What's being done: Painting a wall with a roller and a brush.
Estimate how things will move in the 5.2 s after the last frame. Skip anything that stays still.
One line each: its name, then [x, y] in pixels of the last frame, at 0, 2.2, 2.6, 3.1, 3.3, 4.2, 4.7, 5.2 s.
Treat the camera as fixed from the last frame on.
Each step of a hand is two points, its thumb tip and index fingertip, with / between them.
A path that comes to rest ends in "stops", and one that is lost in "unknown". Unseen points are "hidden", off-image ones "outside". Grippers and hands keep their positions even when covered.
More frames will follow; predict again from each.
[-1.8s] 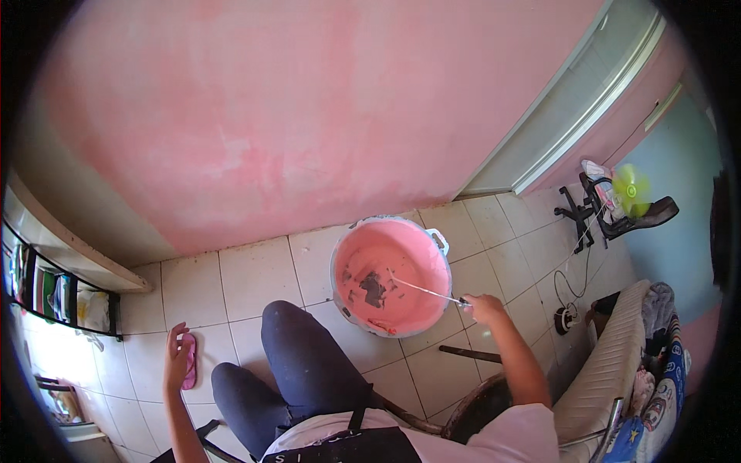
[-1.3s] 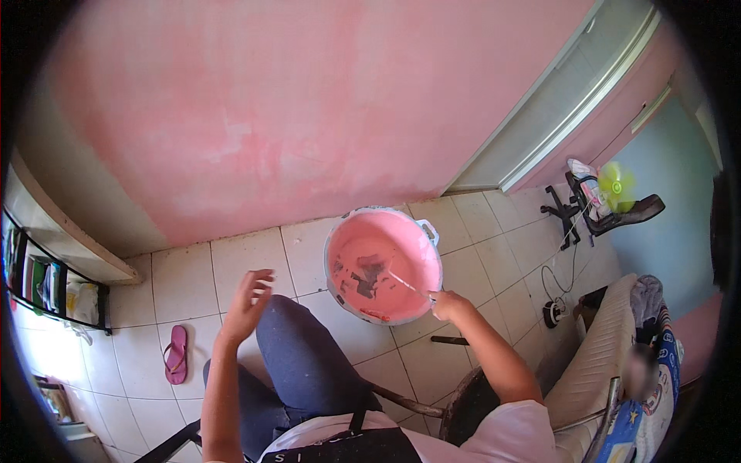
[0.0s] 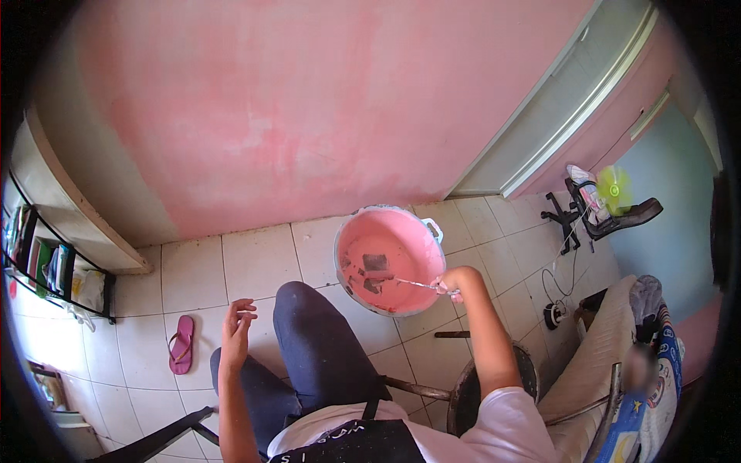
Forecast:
long-handled paint roller: [411, 282] hidden outside outside outside outside [347, 17] outside

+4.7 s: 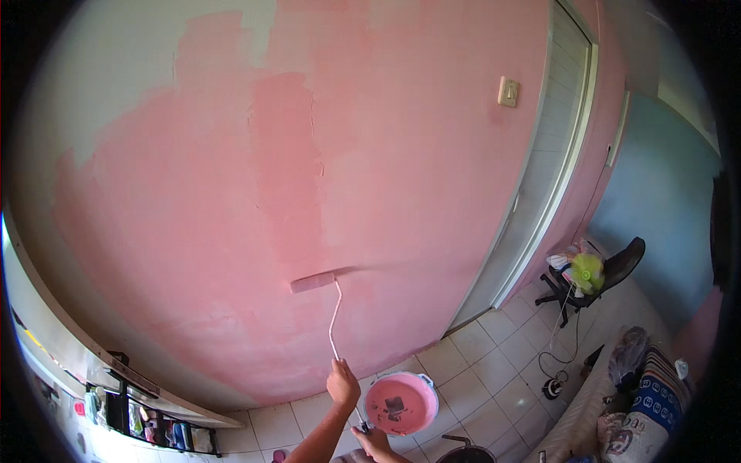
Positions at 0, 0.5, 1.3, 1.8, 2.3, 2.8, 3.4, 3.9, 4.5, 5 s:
long-handled paint roller: [332, 335] [341, 213] [355, 178] [363, 347] [350, 370] [344, 357] [337, 332] [316, 314] [310, 348] [314, 381]
left hand: [342, 360]/[336, 360] [360, 244]/[349, 240] [370, 213]/[359, 211] [372, 359]/[366, 361] [366, 376]/[360, 376] [352, 371]/[346, 370] [347, 353]/[343, 354] [332, 341]/[327, 340] [318, 367]/[314, 369] [318, 392]/[315, 393]
right hand: [349, 427]/[359, 436] [370, 346]/[380, 363] [373, 322]/[384, 342] [387, 420]/[394, 426] [377, 436]/[383, 440] [363, 427]/[367, 434] [358, 407]/[365, 418] [351, 398]/[358, 410] [333, 422]/[340, 435] [332, 449]/[338, 459]

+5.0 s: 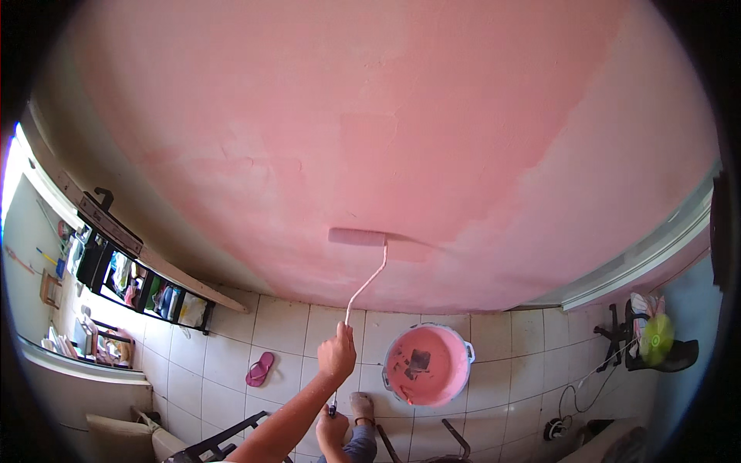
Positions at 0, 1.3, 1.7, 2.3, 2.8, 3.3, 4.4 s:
long-handled paint roller: [350, 308] [364, 259] [353, 65] outside outside [369, 85] outside
left hand: [348, 330]/[343, 330] [363, 296]/[349, 286] [356, 122]/[331, 103] [410, 28]/[384, 17] outside [372, 110]/[347, 98] outside
right hand: [324, 403]/[324, 416] [337, 386]/[342, 402] [315, 313]/[322, 343] [324, 282]/[322, 321] [352, 186]/[358, 241] [334, 301]/[339, 329] [330, 284]/[342, 332]

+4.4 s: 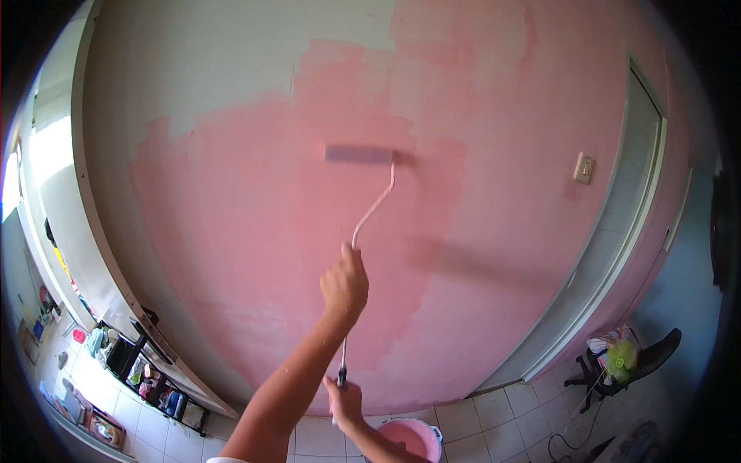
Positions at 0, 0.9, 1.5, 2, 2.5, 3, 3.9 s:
long-handled paint roller: [354, 240] [406, 201] [409, 183] [380, 355] [380, 405] [385, 421] [390, 406]
left hand: [355, 249]/[346, 248] [411, 204]/[400, 213] [417, 177]/[406, 185] [385, 356]/[377, 358] [387, 407]/[380, 410] [389, 423]/[385, 422] [391, 410]/[387, 408]
right hand: [324, 373]/[331, 392] [385, 357]/[381, 386] [388, 339]/[382, 370] [373, 450]/outside outside outside [384, 452]/[383, 456]

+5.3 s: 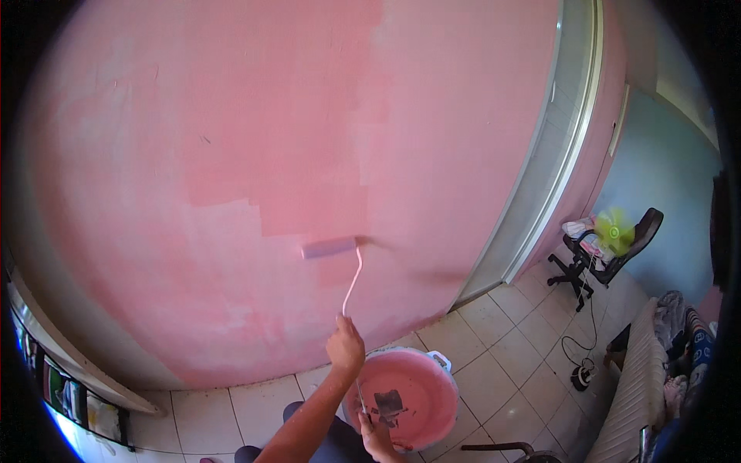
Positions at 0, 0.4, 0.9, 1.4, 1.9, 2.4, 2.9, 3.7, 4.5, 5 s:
long-handled paint roller: [345, 316] [354, 240] [355, 277] [352, 319] [355, 331] [357, 362] [361, 380] [402, 403] [381, 423] [381, 423]
left hand: [351, 316]/[344, 314] [360, 249]/[351, 246] [363, 284]/[352, 278] [358, 321]/[349, 320] [363, 334]/[356, 336] [365, 361]/[360, 363] [363, 372]/[358, 374] [379, 413]/[375, 411] [307, 389]/[315, 390] [336, 405]/[323, 394]
right hand: [361, 410]/[362, 415] [365, 369]/[363, 391] [374, 391]/[375, 404] [369, 412]/[372, 425] [383, 430]/[381, 418] [390, 436]/[390, 450] [392, 441]/[397, 459] [417, 445]/[423, 459] outside outside

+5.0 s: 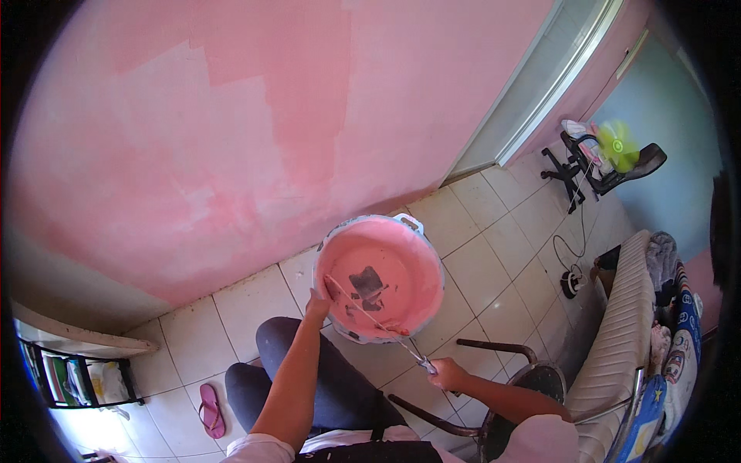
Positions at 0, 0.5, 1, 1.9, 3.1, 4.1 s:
long-handled paint roller: [370, 317] [365, 301] [382, 281] [362, 287] [366, 288] [272, 256]
left hand: [321, 299]/[305, 287] [312, 295]/[298, 270] [314, 293]/[300, 268] [317, 289]/[302, 266] [331, 283]/[309, 264] [282, 262]/[292, 272]
right hand: [428, 377]/[434, 373] [424, 360]/[426, 357] [412, 350]/[417, 348] [383, 364]/[387, 365] [380, 353]/[384, 355] [320, 393]/[330, 395]

